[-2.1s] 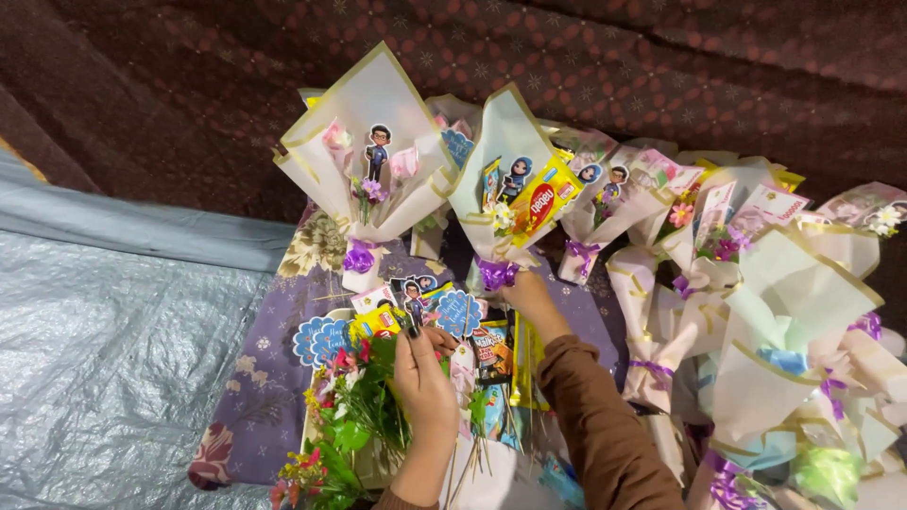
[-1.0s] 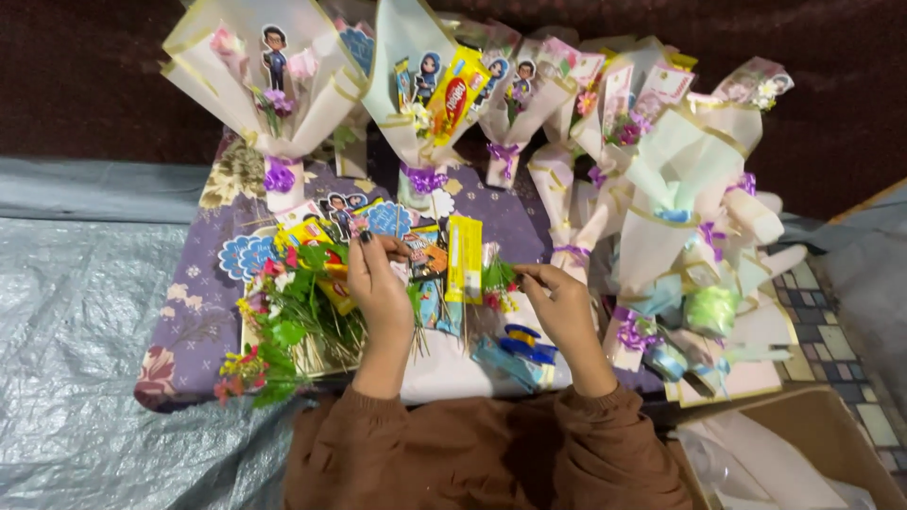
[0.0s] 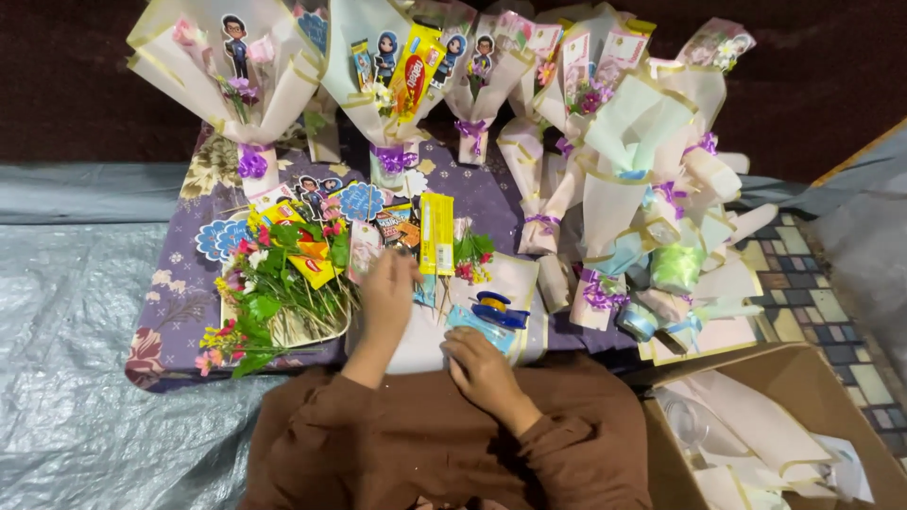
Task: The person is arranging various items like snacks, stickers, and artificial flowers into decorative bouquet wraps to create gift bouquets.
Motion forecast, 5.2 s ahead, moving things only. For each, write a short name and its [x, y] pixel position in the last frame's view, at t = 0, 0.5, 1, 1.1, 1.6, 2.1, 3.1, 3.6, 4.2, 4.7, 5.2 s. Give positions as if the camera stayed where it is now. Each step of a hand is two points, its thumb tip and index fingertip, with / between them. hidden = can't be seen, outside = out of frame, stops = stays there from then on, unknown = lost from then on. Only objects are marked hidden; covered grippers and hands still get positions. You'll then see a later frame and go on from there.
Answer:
light blue snack packet: [482, 329] [482, 329] [482, 329] [492, 313] [496, 318] [489, 315] [428, 254] [427, 285] [449, 315] [451, 322] [429, 331]
wooden skewer: hidden hidden hidden hidden hidden hidden [469, 306] [485, 336] [498, 370] [501, 384] [474, 390]
blue tape dispenser: [499, 310] [499, 310] [499, 310] [516, 299] [505, 294] [499, 287] [502, 285] [500, 292] [484, 284] stops
left hand: [404, 253]/[416, 272] [443, 332]/[444, 332] [467, 330]/[467, 320] [485, 322]/[485, 300] [493, 322]/[489, 286] [492, 331]/[486, 309] [470, 268]/[470, 276] [446, 299]/[441, 292] [470, 327]/[469, 327] [466, 328]/[466, 329] [429, 330]/[434, 318]
right hand: [449, 356]/[441, 345] [455, 336]/[449, 327] [530, 321]/[537, 296] [533, 317]/[550, 288] [519, 307]/[532, 285] [530, 299]/[531, 284] [530, 295]/[530, 285] [526, 306]/[526, 292] [522, 308]/[523, 291] [500, 289]/[501, 278] [482, 310]/[487, 292]

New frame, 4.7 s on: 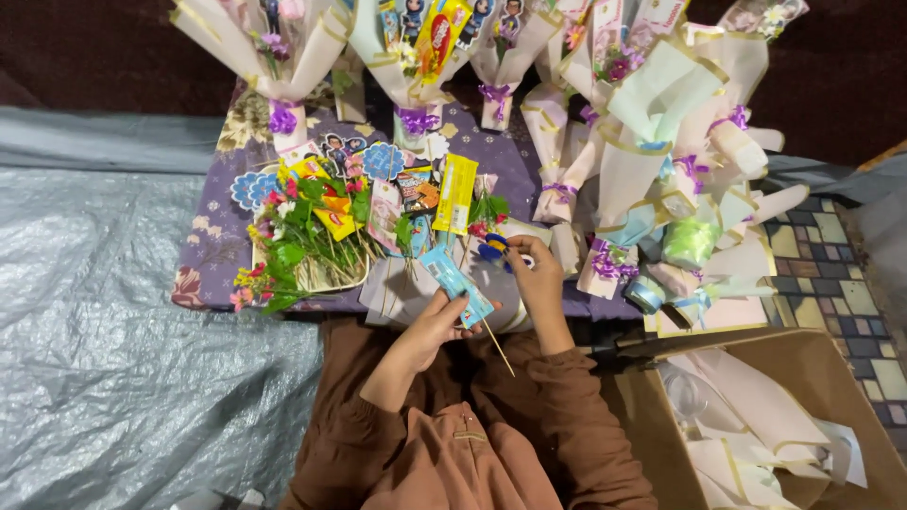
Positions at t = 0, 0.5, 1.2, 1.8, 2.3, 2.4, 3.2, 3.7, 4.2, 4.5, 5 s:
light blue snack packet: [456, 285] [433, 293] [434, 306] [444, 319] [443, 318] [443, 317] [446, 317] [444, 318] [438, 322] [437, 327] [425, 319]
wooden skewer: [497, 347] [472, 351] [469, 366] [464, 372] [461, 380] [460, 380] [463, 381] [463, 382] [433, 377] [432, 382] [442, 380]
left hand: [466, 290]/[468, 292] [430, 290]/[439, 279] [437, 306]/[438, 297] [449, 325]/[448, 309] [447, 323]/[444, 298] [449, 320]/[444, 298] [452, 318]/[451, 297] [449, 319]/[449, 299] [441, 303]/[428, 291] [441, 305]/[429, 291] [411, 300]/[431, 296]
right hand: [507, 255]/[509, 243] [487, 275]/[493, 257] [489, 280]/[486, 264] [458, 291]/[451, 285] [480, 291]/[476, 278] [479, 295]/[470, 280] [477, 295]/[470, 290] [463, 294]/[450, 285] [450, 305]/[448, 302] [451, 305]/[448, 308] [461, 316]/[458, 318]

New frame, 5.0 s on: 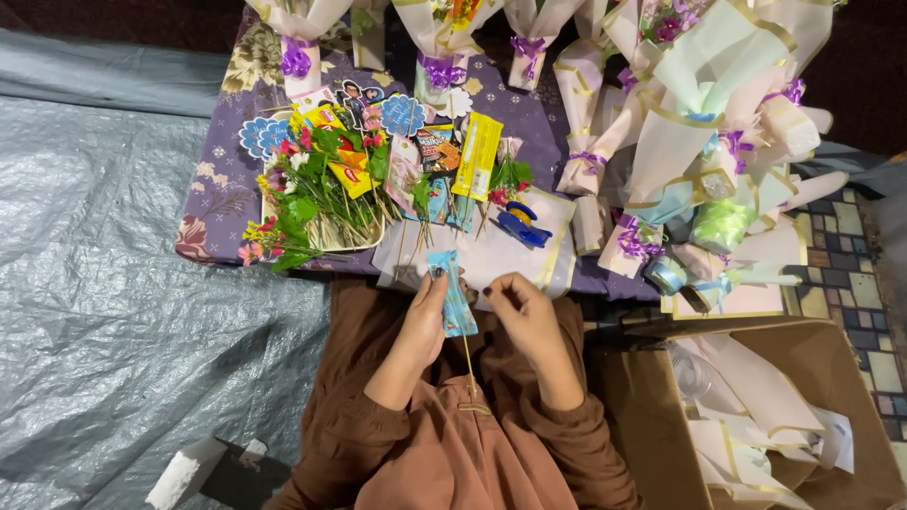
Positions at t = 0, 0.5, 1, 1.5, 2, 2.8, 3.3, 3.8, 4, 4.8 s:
light blue snack packet: [452, 293] [453, 296] [445, 287] [425, 282] [421, 284] [408, 289] [407, 286] [409, 284] [409, 283] [423, 280]
wooden skewer: [468, 358] [467, 360] [468, 344] [467, 325] [460, 330] [444, 333] [441, 327] [442, 327] [443, 325] [461, 337]
left hand: [441, 273]/[461, 270] [450, 278]/[460, 266] [452, 276]/[453, 268] [416, 267]/[412, 260] [414, 269]/[408, 258] [399, 273]/[395, 264] [401, 274]/[406, 265] [403, 272]/[406, 261] [401, 267]/[398, 259] [405, 265]/[416, 245]
right hand: [493, 294]/[488, 296] [475, 307]/[471, 305] [473, 313]/[468, 314] [489, 308]/[483, 305] [571, 269]/[566, 268] [551, 165]/[549, 167] [549, 168]/[546, 171] [554, 174]/[548, 171] [565, 165]/[554, 164] [439, 275]/[432, 252]

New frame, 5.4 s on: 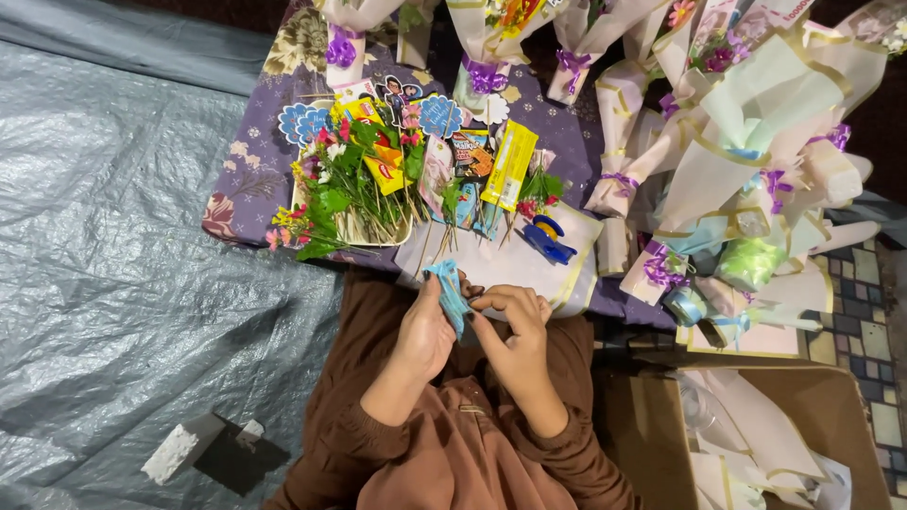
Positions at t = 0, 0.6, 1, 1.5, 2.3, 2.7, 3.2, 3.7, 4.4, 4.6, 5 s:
light blue snack packet: [451, 295] [447, 303] [436, 292] [453, 282] [430, 272] [427, 271] [426, 272] [416, 281] [419, 282] [431, 286] [463, 296]
wooden skewer: [475, 347] [480, 350] [474, 335] [489, 326] [481, 319] [486, 318] [492, 318] [477, 327] [522, 332] [534, 330] [521, 278]
left hand: [428, 278]/[451, 268] [422, 279]/[436, 270] [402, 272]/[415, 262] [453, 289]/[453, 261] [437, 279]/[429, 258] [419, 276]/[420, 246] [416, 275]/[419, 247] [420, 278]/[422, 262] [421, 278]/[427, 263] [442, 289]/[436, 261] [486, 317]/[465, 279]
right hand: [468, 312]/[474, 303] [474, 353]/[482, 346] [483, 345]/[478, 346] [498, 328]/[482, 342] [499, 335]/[491, 338] [512, 342]/[511, 336] [527, 346]/[526, 340] [521, 359]/[520, 349] [575, 378]/[577, 363] [536, 354]/[534, 344] [498, 320]/[501, 305]

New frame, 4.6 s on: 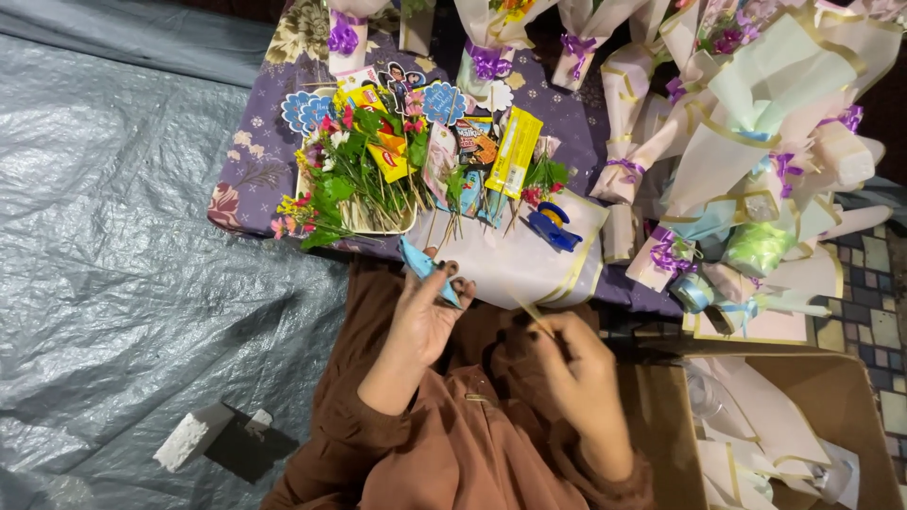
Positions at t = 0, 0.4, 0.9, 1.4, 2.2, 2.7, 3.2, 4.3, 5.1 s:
light blue snack packet: [429, 272] [461, 282] [484, 299] [481, 306] [465, 276] [462, 284] [450, 277] [452, 281] [499, 286]
wooden skewer: [533, 315] [520, 263] [528, 262] [516, 266] [509, 302] [509, 283] [486, 290] [473, 294] [505, 292]
left hand: [440, 275]/[434, 247] [484, 303]/[464, 265] [506, 327]/[486, 276] [488, 326]/[485, 300] [477, 292]/[460, 282] [479, 296]/[475, 272] [461, 285]/[449, 258] [458, 283]/[454, 264] [490, 283]/[480, 271]
right hand: [535, 338]/[533, 329] [497, 305]/[500, 290] [502, 290]/[504, 296] [503, 314]/[501, 281] [504, 301]/[499, 298] [484, 314]/[489, 312] [516, 310]/[510, 310] [499, 315]/[499, 299] [529, 297]/[531, 301]

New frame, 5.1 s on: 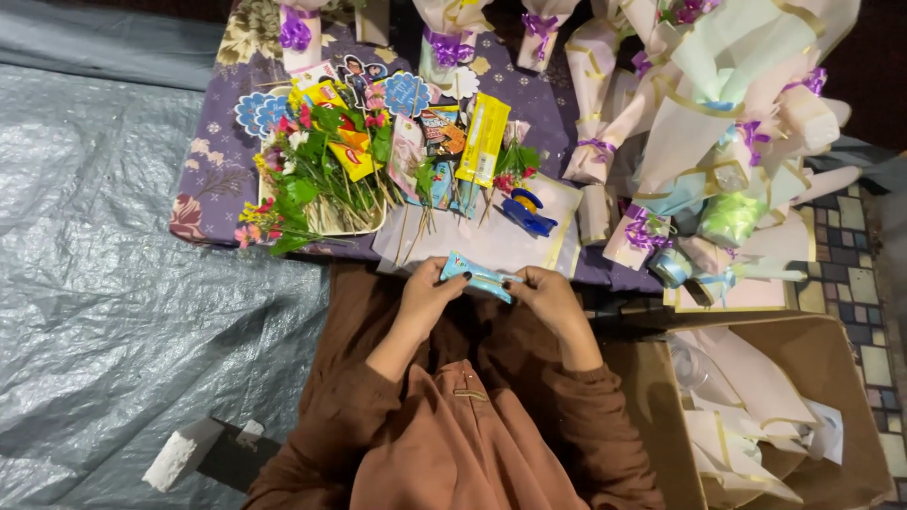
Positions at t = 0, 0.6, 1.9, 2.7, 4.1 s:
light blue snack packet: [479, 278] [503, 239] [531, 219] stops
wooden skewer: [486, 283] [503, 244] hidden hidden hidden
blue tape dispenser: [527, 213] [527, 213] [537, 199] stops
left hand: [470, 276]/[459, 264] [482, 248]/[471, 221] [521, 207]/[530, 179] [522, 202]/[533, 186] [521, 202]/[532, 188]
right hand: [510, 287]/[512, 290] [525, 248]/[528, 252] [568, 206]/[557, 197] [550, 203]/[544, 193] [567, 209]/[563, 205]

